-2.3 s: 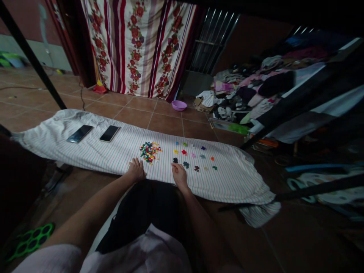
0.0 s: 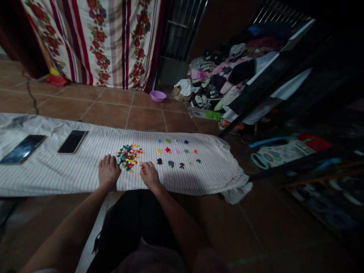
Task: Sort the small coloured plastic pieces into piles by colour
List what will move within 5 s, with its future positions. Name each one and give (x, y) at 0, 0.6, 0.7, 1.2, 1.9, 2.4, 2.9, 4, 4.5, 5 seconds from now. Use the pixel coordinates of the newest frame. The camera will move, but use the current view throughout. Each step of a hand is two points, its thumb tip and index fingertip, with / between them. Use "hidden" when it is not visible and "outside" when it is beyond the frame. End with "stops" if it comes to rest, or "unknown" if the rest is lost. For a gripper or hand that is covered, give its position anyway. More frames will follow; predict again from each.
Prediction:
small beige plastic piece: (141, 165) (181, 167) (184, 166) (186, 166) hidden hidden hidden hidden hidden hidden
small beige plastic piece: hidden hidden hidden hidden hidden hidden hidden hidden (125, 157) (147, 158)
right hand: (142, 170)/(139, 167) (182, 169)/(180, 168) (185, 169)/(183, 167) (186, 168)/(184, 165) (176, 165)/(175, 162) (134, 167)/(132, 166) (130, 168)/(128, 165) (124, 164)/(121, 162) (126, 162)/(123, 161) (148, 162)/(146, 159)

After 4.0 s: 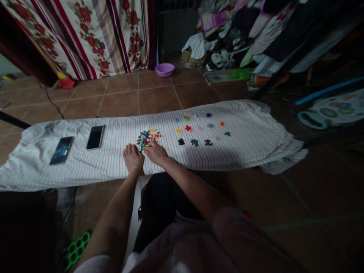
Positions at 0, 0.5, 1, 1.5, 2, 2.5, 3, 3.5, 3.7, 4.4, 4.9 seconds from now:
small beige plastic piece: hidden (146, 145) (168, 142) (213, 141) (218, 138) (218, 139) (218, 140) hidden hidden hidden hidden
right hand: (146, 151)/(143, 150) (147, 150)/(145, 149) (169, 145)/(166, 143) (215, 143)/(212, 141) (220, 140)/(217, 139) (221, 142)/(218, 139) (221, 143)/(220, 138) (222, 145)/(221, 141) (221, 148)/(220, 144) (210, 156)/(211, 151) (179, 158)/(174, 155)

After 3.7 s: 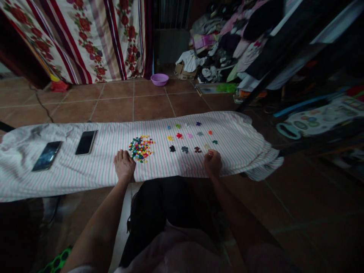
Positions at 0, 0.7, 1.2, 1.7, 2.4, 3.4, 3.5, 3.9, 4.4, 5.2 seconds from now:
small reddish-orange plastic piece: hidden hidden hidden hidden (146, 154) (154, 150) (156, 148) (174, 137) (192, 135) (182, 134)
right hand: (209, 155)/(208, 151) (199, 162)/(199, 158) (169, 165)/(165, 161) (148, 158)/(143, 154) (148, 158)/(145, 154) (154, 153)/(152, 151) (157, 151)/(154, 150) (176, 139)/(173, 137) (194, 136)/(191, 135) (183, 136)/(181, 135)

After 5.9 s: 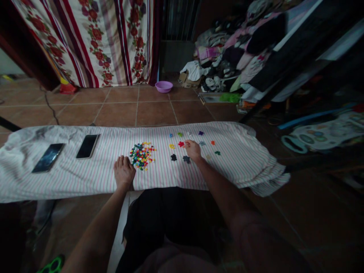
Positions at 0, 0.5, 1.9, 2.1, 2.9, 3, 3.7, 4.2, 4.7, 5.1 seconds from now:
small reddish-orange plastic piece: (185, 143) (183, 144) (192, 143) (195, 144) (208, 150) (211, 151) (224, 160) (225, 159) (223, 148) (216, 143)
right hand: (187, 144)/(184, 143) (185, 147)/(182, 144) (194, 148)/(190, 143) (197, 149)/(193, 144) (210, 151)/(206, 151) (213, 152)/(210, 152) (226, 161)/(222, 161) (227, 159)/(224, 161) (224, 149)/(221, 149) (219, 146)/(215, 145)

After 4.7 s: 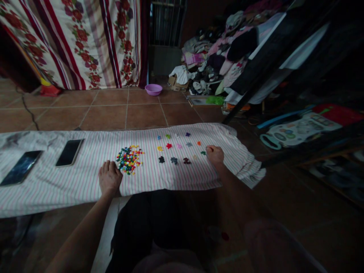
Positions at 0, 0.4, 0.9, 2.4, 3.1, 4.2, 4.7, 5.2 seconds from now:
small reddish-orange plastic piece: (208, 148) (202, 143) (200, 143) hidden hidden hidden hidden hidden
small red plastic piece: hidden hidden hidden hidden (137, 162) (150, 153) (171, 148) (172, 147)
right hand: (209, 149)/(206, 149) (205, 146)/(201, 145) (201, 146)/(200, 143) (151, 157)/(146, 156) (140, 165)/(137, 162) (151, 155)/(148, 153) (172, 150)/(170, 147) (173, 149)/(172, 149)

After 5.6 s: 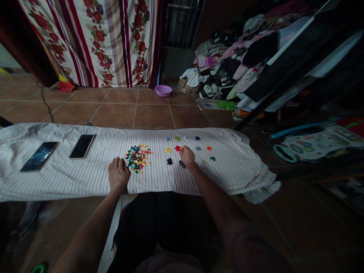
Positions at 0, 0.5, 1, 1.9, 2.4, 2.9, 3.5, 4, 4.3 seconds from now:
small orange plastic piece: hidden hidden hidden (141, 166) (141, 165) (150, 169) (178, 168) (210, 153) (213, 151)
right hand: (181, 152)/(179, 151) (183, 152)/(179, 151) (171, 153)/(166, 151) (142, 169)/(139, 168) (143, 168)/(141, 168) (150, 173)/(148, 172) (177, 172)/(176, 171) (213, 156)/(210, 154) (217, 152)/(213, 152)

